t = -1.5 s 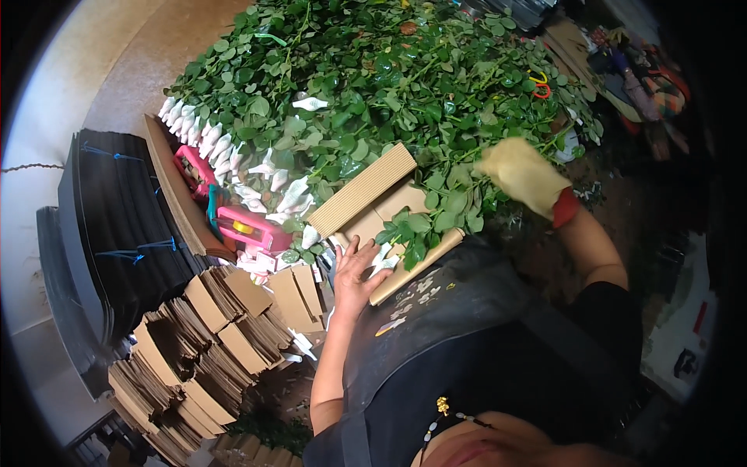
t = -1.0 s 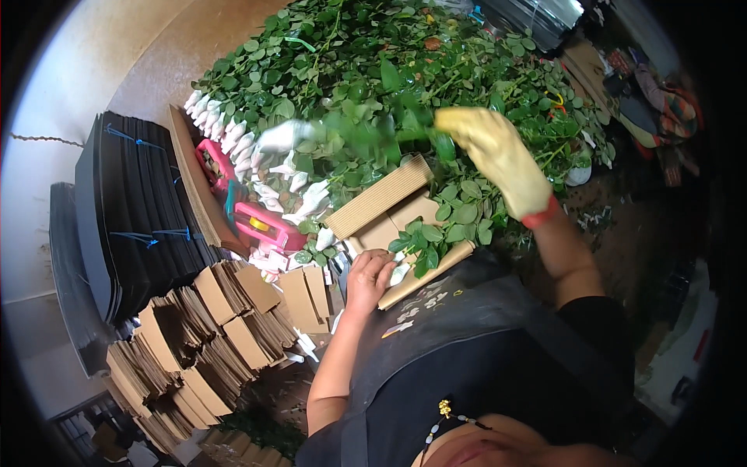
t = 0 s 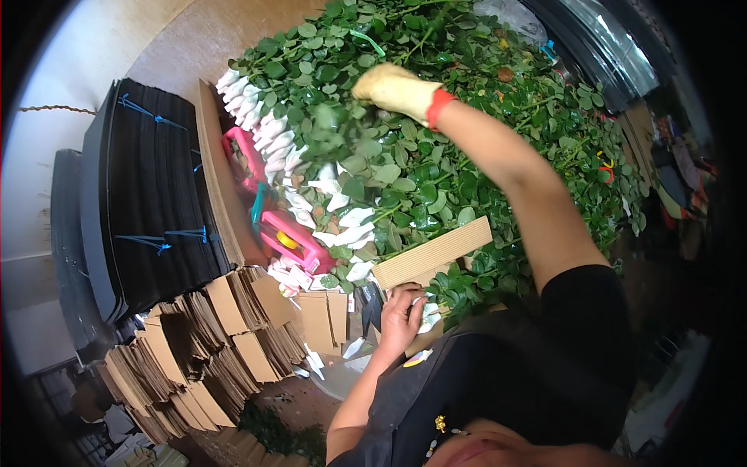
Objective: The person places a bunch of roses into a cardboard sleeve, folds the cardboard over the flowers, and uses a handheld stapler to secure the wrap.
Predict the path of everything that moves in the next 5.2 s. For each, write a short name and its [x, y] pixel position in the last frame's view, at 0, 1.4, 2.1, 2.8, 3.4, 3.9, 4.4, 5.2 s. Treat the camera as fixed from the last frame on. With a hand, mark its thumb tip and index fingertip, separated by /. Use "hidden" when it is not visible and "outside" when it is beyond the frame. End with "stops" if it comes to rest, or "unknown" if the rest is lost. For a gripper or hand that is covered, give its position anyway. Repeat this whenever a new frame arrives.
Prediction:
long-stemmed rose: hidden [408, 119] [433, 96] [443, 113] hidden hidden hidden hidden
long-stemmed rose: hidden hidden hidden hidden [440, 138] [475, 261] [462, 261] [460, 269]
left hand: [426, 300]/[422, 296] [427, 302]/[416, 281] [431, 293]/[417, 272] [424, 296]/[410, 274] [425, 298]/[412, 275] [426, 283]/[406, 259] [428, 279]/[406, 255] [392, 289]/[395, 294]
right hand: [371, 95]/[368, 99] [450, 112]/[446, 107] [550, 62]/[536, 47] [532, 85]/[514, 68] [477, 104]/[466, 106] [523, 230]/[514, 222] [443, 258]/[448, 248] [438, 259]/[440, 254]

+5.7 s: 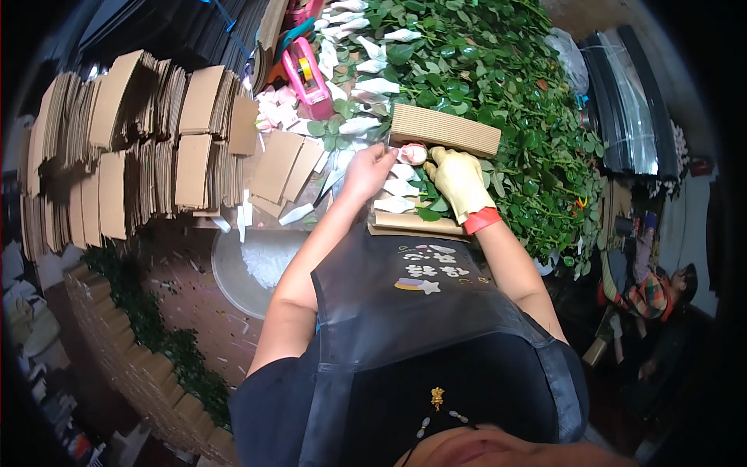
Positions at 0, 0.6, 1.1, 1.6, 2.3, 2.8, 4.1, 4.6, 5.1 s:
white mesh bud sleeves: [371, 173] [363, 170] [345, 182] [383, 186] [389, 191] [272, 273] hidden hidden hidden
left hand: [397, 153]/[385, 168] [380, 168]/[365, 165] [339, 161]/[332, 174] [388, 178]/[380, 187] [385, 184]/[385, 195] [288, 271]/[271, 270] [401, 202]/[389, 158] [406, 192]/[400, 170] [402, 186]/[394, 171]
right hand: [425, 167]/[437, 159] [426, 182]/[430, 162] [436, 175]/[439, 153] [421, 193]/[433, 191] [422, 207]/[422, 203] [423, 205]/[428, 205] [417, 198]/[422, 196] [418, 191]/[423, 185] [419, 175]/[421, 168]

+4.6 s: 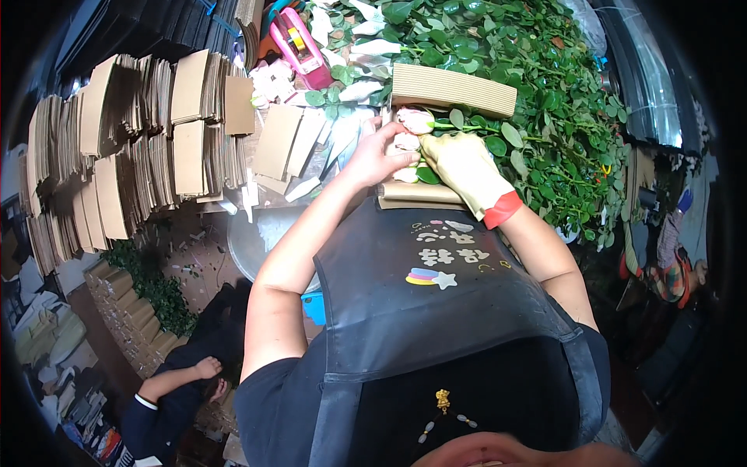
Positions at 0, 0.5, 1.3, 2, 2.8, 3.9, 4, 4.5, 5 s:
long-stemmed rose: [467, 126] [467, 126] [469, 123] [483, 134] hidden hidden hidden hidden hidden
left hand: [417, 159]/[409, 136] [412, 152]/[404, 137] [413, 138]/[401, 125] [394, 134]/[380, 123] [380, 121]/[376, 112] [436, 158]/[445, 121] [440, 160]/[456, 128] unknown
right hand: [430, 157]/[435, 151] [429, 141]/[431, 132] [443, 134]/[429, 118] [446, 153]/[444, 155] [502, 170]/[491, 155] [307, 145]/[296, 133] [289, 131]/[277, 122] [288, 114]/[280, 98] [290, 118]/[285, 94]

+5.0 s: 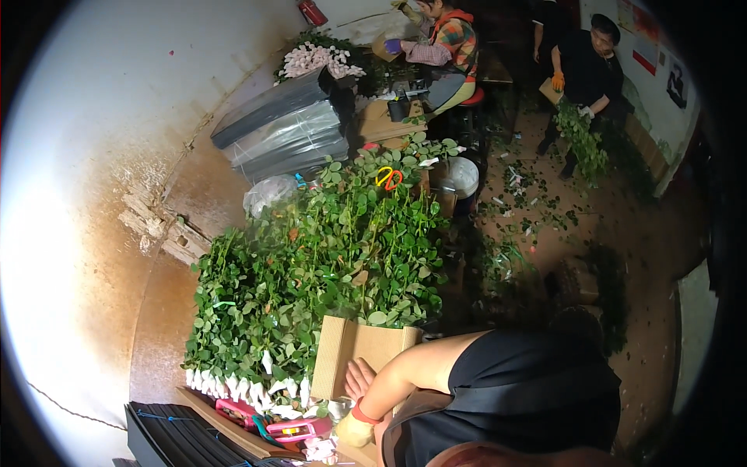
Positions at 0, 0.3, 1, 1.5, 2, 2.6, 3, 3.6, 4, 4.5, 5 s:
small flat cardboard piece: [360, 452] [361, 451] [376, 390] [379, 371] [371, 380] [362, 377] stops
long-stemmed rose: hidden hidden hidden hidden hidden hidden [289, 321] [406, 329] [421, 342] stops
right hand: [346, 445]/[329, 443] [355, 443]/[335, 439] [383, 390]/[388, 384] [381, 366]/[397, 356] [383, 376]/[397, 365] [337, 322]/[345, 313] [294, 295]/[288, 298] [411, 294]/[409, 292] [330, 296]/[324, 298] [320, 304]/[314, 309] [266, 306]/[257, 309]

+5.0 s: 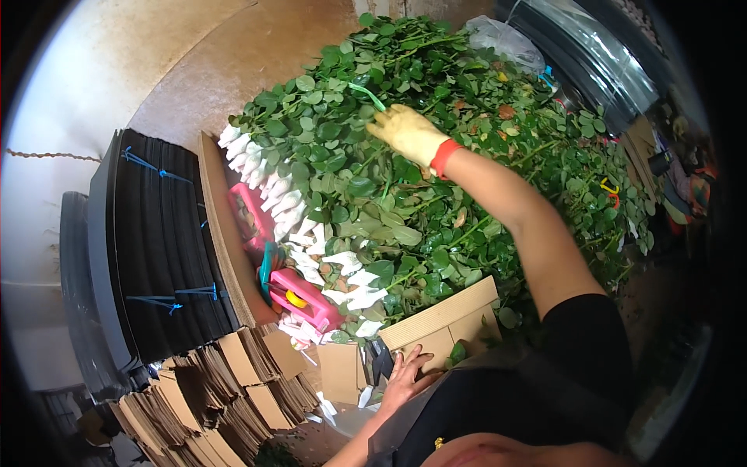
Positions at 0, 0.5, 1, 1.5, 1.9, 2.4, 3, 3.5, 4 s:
long-stemmed rose: [350, 154] [403, 236] [366, 174] [345, 184] hidden hidden hidden hidden hidden
long-stemmed rose: hidden hidden hidden [297, 111] [302, 99] [337, 100] [345, 94] [345, 94] hidden
long-stemmed rose: hidden hidden hidden hidden hidden hidden [367, 177] [384, 171] [498, 338]
left hand: [435, 379]/[436, 362] [441, 379]/[435, 358] [437, 380]/[435, 362] [441, 382]/[445, 363] [438, 385]/[442, 363] [439, 378]/[444, 367] [434, 378]/[439, 369] [437, 378]/[436, 365] [440, 376]/[421, 339]
right hand: [398, 140]/[382, 131] [461, 233]/[462, 230] [411, 153]/[402, 150] [404, 156]/[393, 147] [370, 67]/[360, 62] [458, 123]/[440, 112] [411, 157]/[404, 152] [433, 162]/[411, 156] [539, 311]/[520, 313]

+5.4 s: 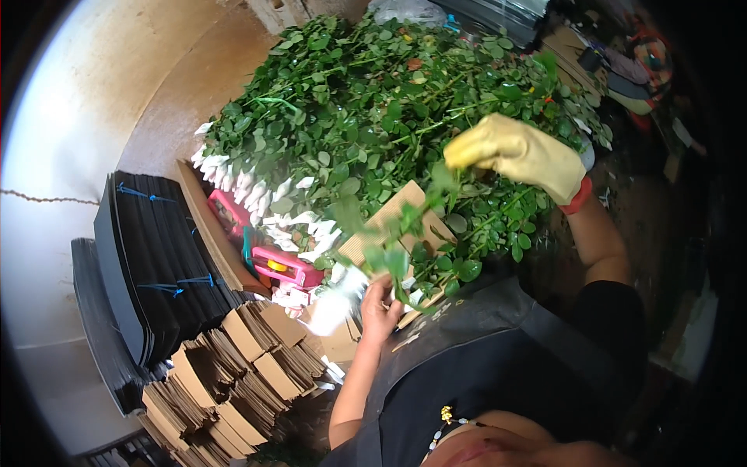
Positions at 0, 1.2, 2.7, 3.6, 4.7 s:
long-stemmed rose: [409, 219] [448, 242] [448, 242] [448, 242] hidden
long-stemmed rose: hidden hidden hidden [375, 155] [409, 208]
left hand: [402, 292]/[392, 276] [414, 297]/[396, 274] [403, 284]/[388, 262] [402, 280]/[384, 261] [376, 268]/[357, 255]
right hand: [481, 156]/[461, 162] [372, 110]/[353, 112] [308, 95]/[298, 82] [451, 109]/[428, 110] [393, 244]/[396, 239]

